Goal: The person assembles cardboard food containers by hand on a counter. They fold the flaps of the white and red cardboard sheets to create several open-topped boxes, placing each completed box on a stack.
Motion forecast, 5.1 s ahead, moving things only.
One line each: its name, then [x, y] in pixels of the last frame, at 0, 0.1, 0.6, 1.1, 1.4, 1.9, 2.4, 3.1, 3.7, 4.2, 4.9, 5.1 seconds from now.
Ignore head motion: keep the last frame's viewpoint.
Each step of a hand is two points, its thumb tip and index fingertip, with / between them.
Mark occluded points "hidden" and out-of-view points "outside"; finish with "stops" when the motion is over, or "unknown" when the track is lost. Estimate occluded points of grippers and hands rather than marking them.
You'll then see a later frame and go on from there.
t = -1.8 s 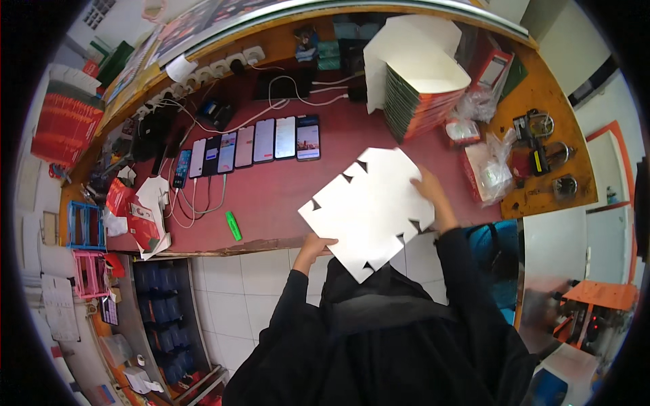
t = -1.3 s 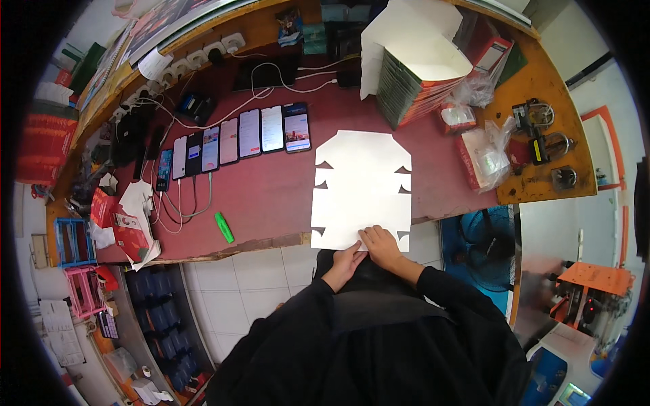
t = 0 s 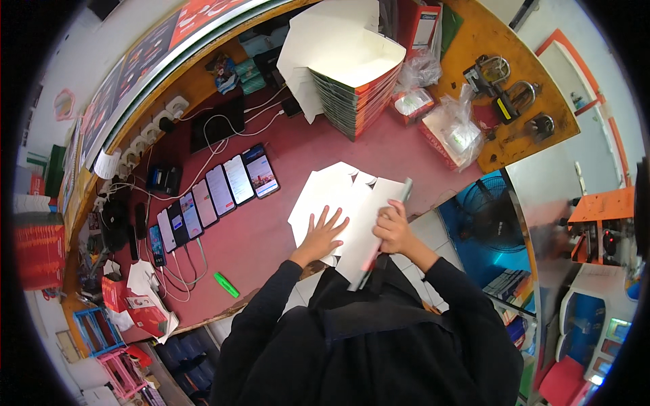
stack of flat white cardboard box blanks: [347, 219] [339, 213] [328, 210] [357, 215] [350, 227] [344, 230] [345, 233] [333, 232] [332, 226] [302, 206] [355, 220] [352, 227]
left hand: [341, 242]/[348, 218] [337, 241]/[345, 219] [319, 227]/[316, 208] [374, 177]/[376, 151] [355, 186]/[352, 178] [342, 184]/[339, 176] [340, 199]/[340, 185] [308, 198]/[308, 174] [325, 217]/[316, 201] [284, 250]/[244, 257] [320, 203]/[321, 183] [316, 210]/[319, 191]
right hand: [379, 235]/[377, 228] [352, 222]/[351, 216] [313, 201]/[312, 197] [396, 213]/[401, 191] [379, 186]/[375, 174] [370, 199]/[369, 191] [356, 158]/[356, 138] [353, 204]/[346, 184] [344, 185]/[340, 176] [374, 190]/[376, 182] [352, 180]/[345, 165] [359, 187]/[348, 175]

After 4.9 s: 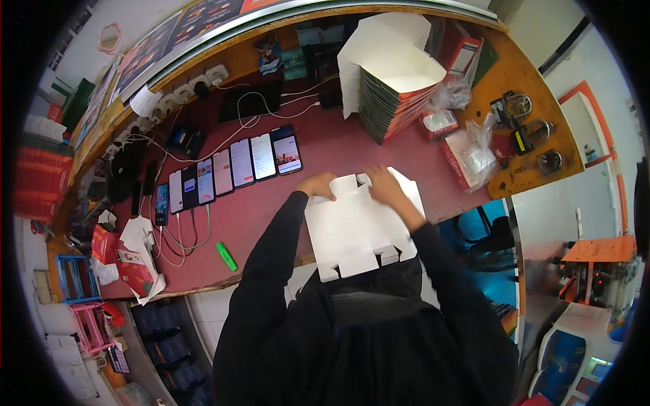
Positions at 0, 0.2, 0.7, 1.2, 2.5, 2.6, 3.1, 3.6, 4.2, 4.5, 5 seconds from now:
stack of flat white cardboard box blanks: [363, 221] [357, 229] [341, 229] [340, 238] [350, 225] [361, 220] [364, 200] [394, 208] [396, 210] [404, 217] [419, 241]
red, green and white cardboard food box: hidden hidden hidden hidden hidden hidden hidden hidden [381, 225] [382, 228] [366, 196]
left hand: [333, 198]/[337, 181] [328, 205]/[334, 188] [336, 196]/[333, 186] [336, 211]/[337, 199] [289, 202]/[287, 201] [294, 206]/[291, 205] [333, 254]/[325, 254] [391, 268]/[391, 239] [380, 231]/[375, 229] [380, 233]/[375, 231] [355, 213]/[350, 216]
right hand: [368, 182]/[365, 167] [372, 191]/[364, 178] [366, 213]/[365, 197] [348, 210]/[343, 196] [394, 217]/[409, 200] [397, 241]/[406, 233] [393, 194]/[395, 177] [418, 201]/[427, 186] [428, 236]/[435, 228] [425, 236]/[431, 227] [373, 246]/[382, 220]

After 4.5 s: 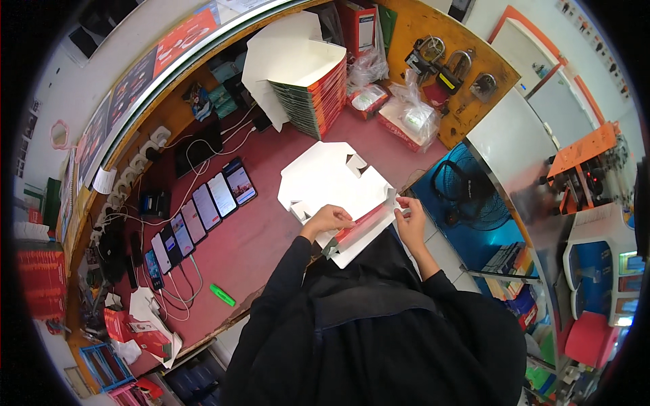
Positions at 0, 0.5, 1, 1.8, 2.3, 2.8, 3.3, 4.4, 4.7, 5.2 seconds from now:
stack of flat white cardboard box blanks: [333, 191] [340, 205] stops
red, green and white cardboard food box: [353, 215] [317, 189] [242, 229] [257, 240] [309, 243] [332, 277] [325, 236] [346, 202] [340, 205] [348, 213]
left hand: [353, 221]/[348, 221] [312, 209]/[309, 213] [256, 241]/[244, 223] [276, 237]/[278, 224] [316, 257]/[327, 247] [333, 270]/[345, 271] [297, 260]/[293, 249] [310, 223]/[309, 217] [313, 217]/[311, 217] [319, 215]/[319, 212]
right hand: [396, 208]/[398, 197] [345, 234]/[347, 207] [317, 244]/[296, 238] [301, 258]/[285, 245] [331, 237]/[321, 188] [333, 264]/[322, 249] [378, 234]/[359, 221] [315, 209]/[315, 201] [316, 233]/[311, 212] [318, 226]/[315, 203]

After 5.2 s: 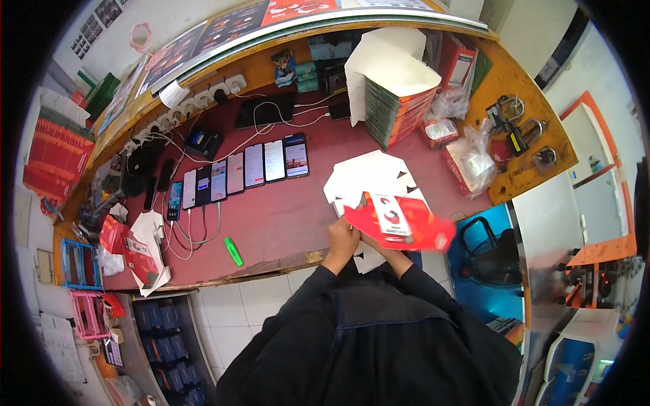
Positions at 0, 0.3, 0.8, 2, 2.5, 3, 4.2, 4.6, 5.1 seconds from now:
red, green and white cardboard food box: [392, 223] [392, 231] [277, 218] stops
red, green and white cardboard food box: hidden hidden hidden [394, 214] [352, 185] [366, 196] [379, 263] [402, 224] [390, 209]
left hand: [362, 215]/[363, 212] [359, 227]/[355, 215] [326, 282]/[317, 287] [384, 219]/[383, 220] [333, 210]/[346, 194] [385, 213]/[378, 190] [371, 261]/[381, 263] [348, 236]/[335, 220] [359, 240]/[345, 219]
right hand: [354, 226]/[360, 204] [356, 234]/[356, 215] [290, 245]/[290, 241] [408, 222]/[426, 211] [386, 231]/[379, 213] [389, 221]/[385, 201] [384, 273]/[379, 254] [443, 251]/[437, 236] [400, 220]/[413, 214]

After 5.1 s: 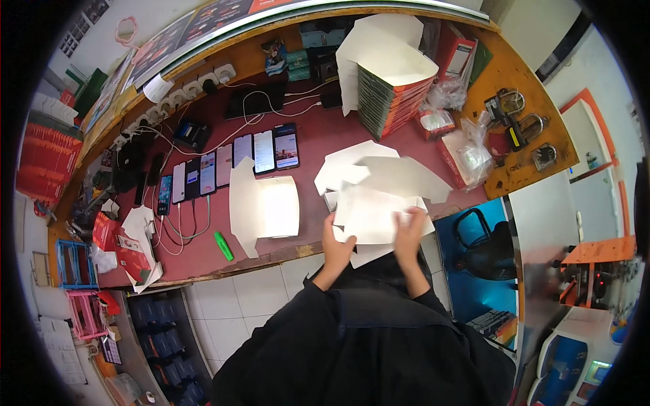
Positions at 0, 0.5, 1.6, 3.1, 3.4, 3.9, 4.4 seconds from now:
red, green and white cardboard food box: [384, 201] [386, 214] [378, 198] [390, 219] [369, 207] [265, 206] [267, 211]
left hand: [351, 233]/[337, 212] [337, 207]/[333, 202] [342, 199]/[342, 192] [364, 226]/[363, 221] [288, 234]/[283, 217] [284, 242]/[281, 235] [290, 244]/[291, 239]
right hand: [394, 212]/[407, 207] [359, 205]/[367, 196] [367, 240]/[368, 229] [362, 228]/[366, 211] [346, 215]/[346, 204] [272, 235]/[263, 227] [298, 238]/[293, 230]

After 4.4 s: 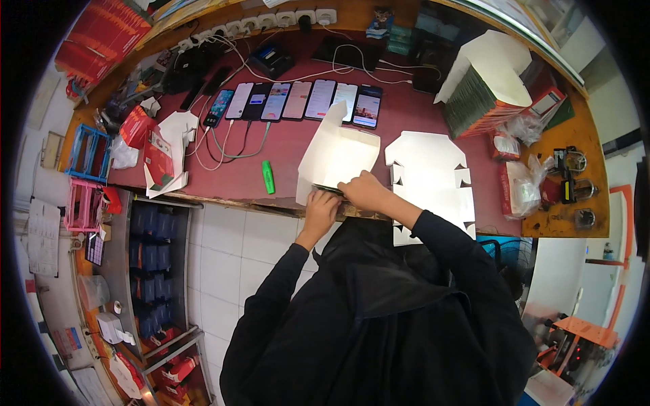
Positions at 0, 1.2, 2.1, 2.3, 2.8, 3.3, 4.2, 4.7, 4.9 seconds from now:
red, green and white cardboard food box: hidden hidden [442, 179] [512, 178] [441, 150] [447, 169] [432, 239] [458, 212] [436, 201]
left hand: [337, 201]/[340, 197] [421, 232]/[432, 212] [441, 197]/[450, 172] [426, 176]/[437, 134] [456, 184]/[457, 154] [457, 210]/[464, 178] [432, 255]/[439, 259] [408, 206]/[398, 184] [402, 207]/[398, 190]
right hand: [347, 198]/[345, 188] [488, 244]/[499, 238] [471, 224]/[489, 195] [469, 312]/[481, 267] [454, 237]/[476, 199] [452, 215]/[475, 182] [449, 227]/[455, 219] [492, 241]/[494, 227] [469, 232]/[472, 216]

